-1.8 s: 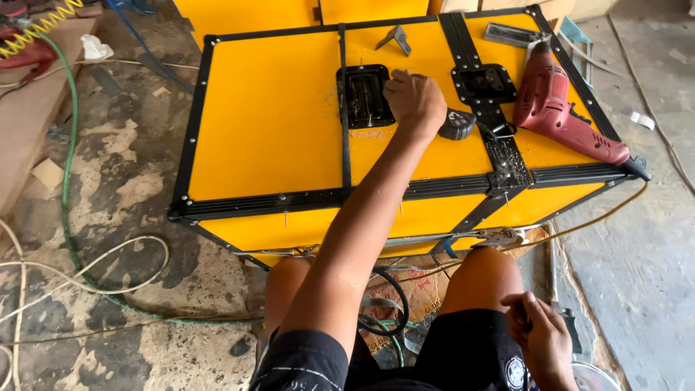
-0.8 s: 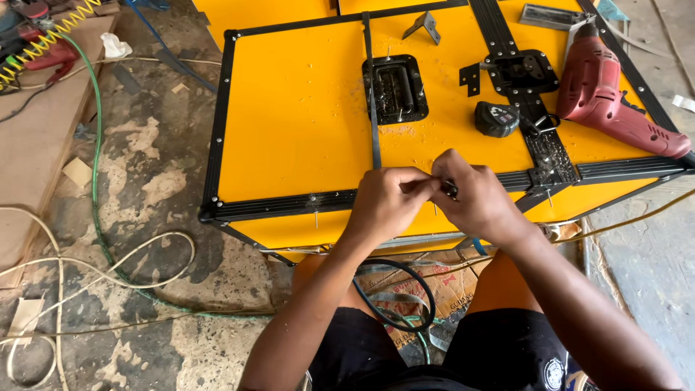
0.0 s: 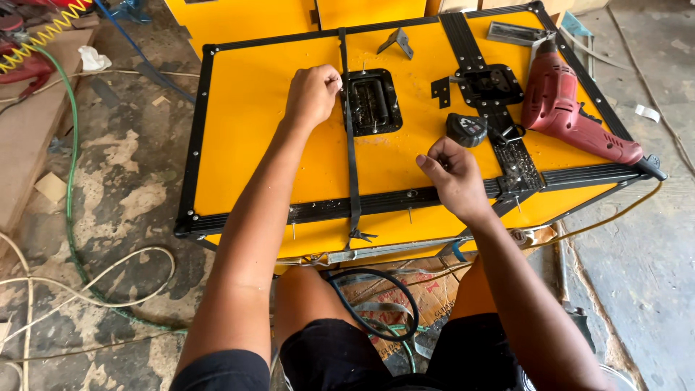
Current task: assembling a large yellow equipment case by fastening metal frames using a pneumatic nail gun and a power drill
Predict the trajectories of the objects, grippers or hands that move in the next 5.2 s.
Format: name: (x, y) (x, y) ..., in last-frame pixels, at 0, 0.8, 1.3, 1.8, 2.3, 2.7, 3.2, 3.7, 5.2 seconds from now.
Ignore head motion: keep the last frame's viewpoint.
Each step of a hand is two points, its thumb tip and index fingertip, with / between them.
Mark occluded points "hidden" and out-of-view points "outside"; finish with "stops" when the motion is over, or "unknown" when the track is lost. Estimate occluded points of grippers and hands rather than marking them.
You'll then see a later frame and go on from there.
left hand: (334, 81)/(338, 87) (368, 119)/(357, 92) (349, 159)/(338, 146) (341, 158)/(338, 156) (338, 159)/(337, 159) (335, 160)/(339, 161) (345, 161)/(344, 158) (337, 162)/(342, 158) (344, 160)/(343, 153)
right hand: (420, 157)/(433, 167) (433, 153)/(416, 153) (419, 125)/(399, 128) (389, 91)/(391, 81) (397, 83)/(387, 88) (384, 88)/(376, 87) (493, 124)/(489, 97) (518, 137)/(550, 97) (503, 221)/(503, 218)

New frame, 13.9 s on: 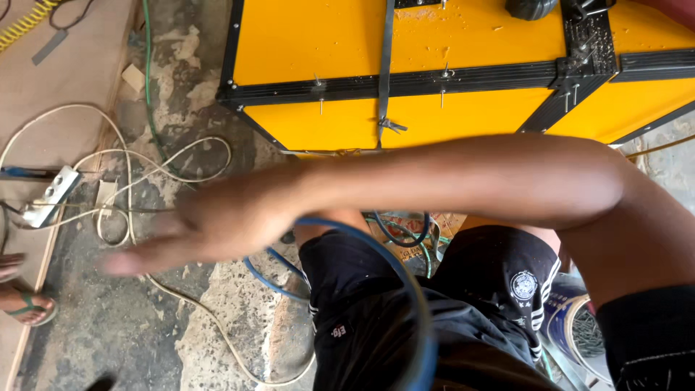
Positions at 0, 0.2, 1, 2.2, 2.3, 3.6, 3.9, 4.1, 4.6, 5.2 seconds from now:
yellow pneumatic rivet gun: hidden (106, 295) (320, 176) (569, 249) (586, 238) (583, 177) (590, 170) (597, 168) (585, 179) (581, 181)
blue air hose: hidden (420, 309) (450, 286) (420, 75) (443, 65) (471, 94) (477, 88) (482, 84) (460, 92) (482, 151)
right hand: (115, 264)/(132, 268) (192, 285)/(189, 315) (306, 217)/(344, 246) (457, 272)/(461, 253) (477, 240)/(497, 212) (539, 159)/(538, 173) (550, 150)/(547, 163) (558, 145)/(557, 159) (542, 158)/(543, 159) (542, 157)/(535, 173)

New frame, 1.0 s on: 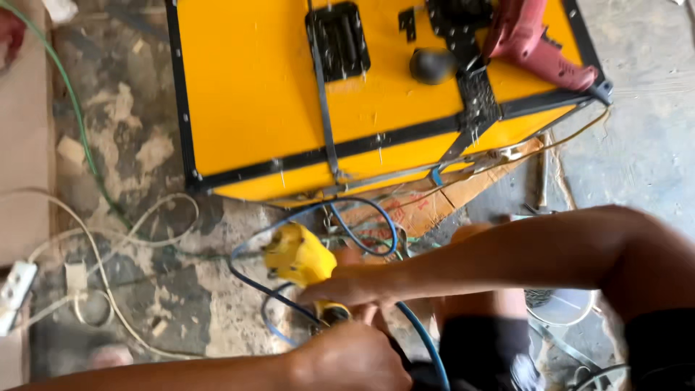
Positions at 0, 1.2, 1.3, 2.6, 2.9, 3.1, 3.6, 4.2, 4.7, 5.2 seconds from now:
yellow pneumatic rivet gun: (301, 261) (491, 281) (498, 275) (497, 204) (500, 200) (504, 198) (499, 206) (497, 206) (497, 198) (497, 180)
blue air hose: (418, 326) (360, 165) (376, 156) (403, 153) (407, 149) (409, 146) (394, 152) (421, 200) (406, 207) (362, 152)
left hand: (375, 382)/outside (486, 194)/(480, 215) (507, 197)/(488, 227) (464, 146)/(471, 144) (469, 143)/(476, 144) (471, 141)/(477, 144) (461, 145)/(462, 151) (465, 143)/(465, 150) (465, 140)/(473, 143) (444, 149)/(456, 153)
right hand: (298, 300)/(332, 309) (421, 316)/(421, 294) (427, 298)/(438, 267) (463, 200)/(464, 212) (469, 193)/(469, 205) (473, 190)/(474, 203) (465, 199)/(465, 200) (465, 197)/(463, 212) (460, 198)/(456, 186) (459, 190)/(459, 183)

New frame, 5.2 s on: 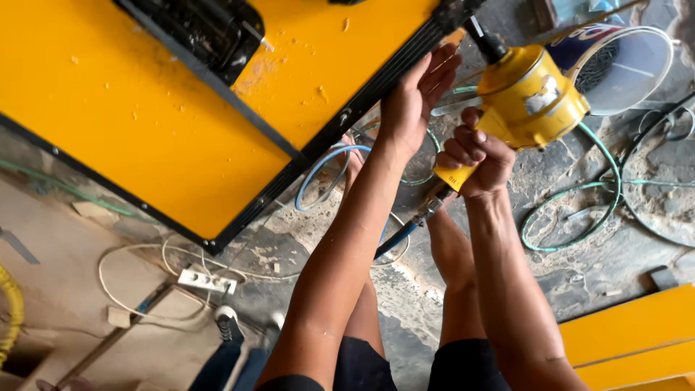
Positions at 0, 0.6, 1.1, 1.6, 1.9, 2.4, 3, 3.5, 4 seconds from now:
yellow pneumatic rivet gun: (527, 100) (543, 134) (517, 213) (503, 216) (491, 219) (489, 232) (564, 208) (575, 196) (588, 100)
blue air hose: (337, 152) (352, 166) (460, 252) (449, 258) (431, 271) (409, 283) (417, 241) (425, 228) (448, 220)
left hand: (429, 55)/(447, 44) (434, 61)/(449, 50) (476, 92)/(480, 115) (471, 92)/(470, 119) (455, 101)/(453, 126) (437, 107)/(437, 133) (484, 26)/outside (479, 6)/outside (464, 14)/outside
right hand: (477, 138)/(473, 125) (487, 173)/(482, 159) (484, 233)/(481, 234) (468, 238)/(466, 243) (456, 237)/(458, 235) (442, 252)/(443, 256) (500, 231)/(499, 248) (507, 224)/(511, 241) (514, 150)/(516, 172)

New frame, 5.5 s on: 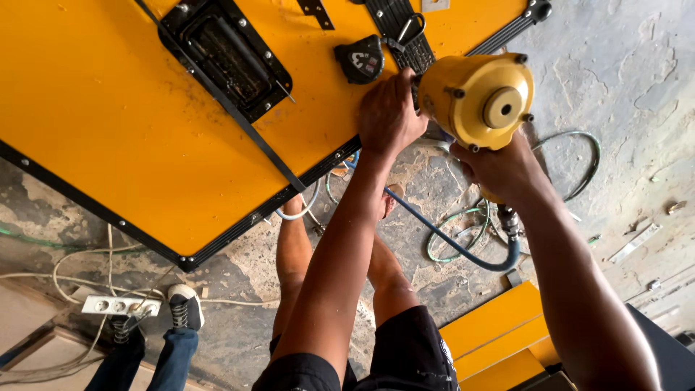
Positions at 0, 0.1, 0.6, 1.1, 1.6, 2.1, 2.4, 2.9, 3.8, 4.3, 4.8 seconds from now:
yellow pneumatic rivet gun: (476, 101) (476, 101) (467, 106) (502, 114) (502, 139) (512, 132) (494, 133) (504, 131) (513, 145) (516, 166) (502, 166)
blue air hose: (434, 230) (436, 231) (436, 230) (416, 237) (432, 229) (417, 232) (408, 234) (399, 234) stops
left hand: (430, 102)/(411, 70) (428, 101)/(412, 71) (411, 102)/(411, 71) (428, 109)/(402, 81) (435, 106)/(405, 93) (429, 109)/(403, 97) (428, 108)/(401, 94) (425, 95)/(420, 75) (413, 85)/(429, 78) (423, 65)/(416, 81) (408, 82)/(412, 90)
right hand: (455, 149)/(465, 160) (454, 154)/(464, 158) (449, 155)/(456, 155) (467, 165)/(475, 171) (464, 171)/(470, 196) (464, 171)/(477, 195) (456, 167)/(462, 184) (460, 167)/(465, 182) (468, 180)/(471, 188) (474, 200)/(470, 179) (463, 202)/(458, 177)

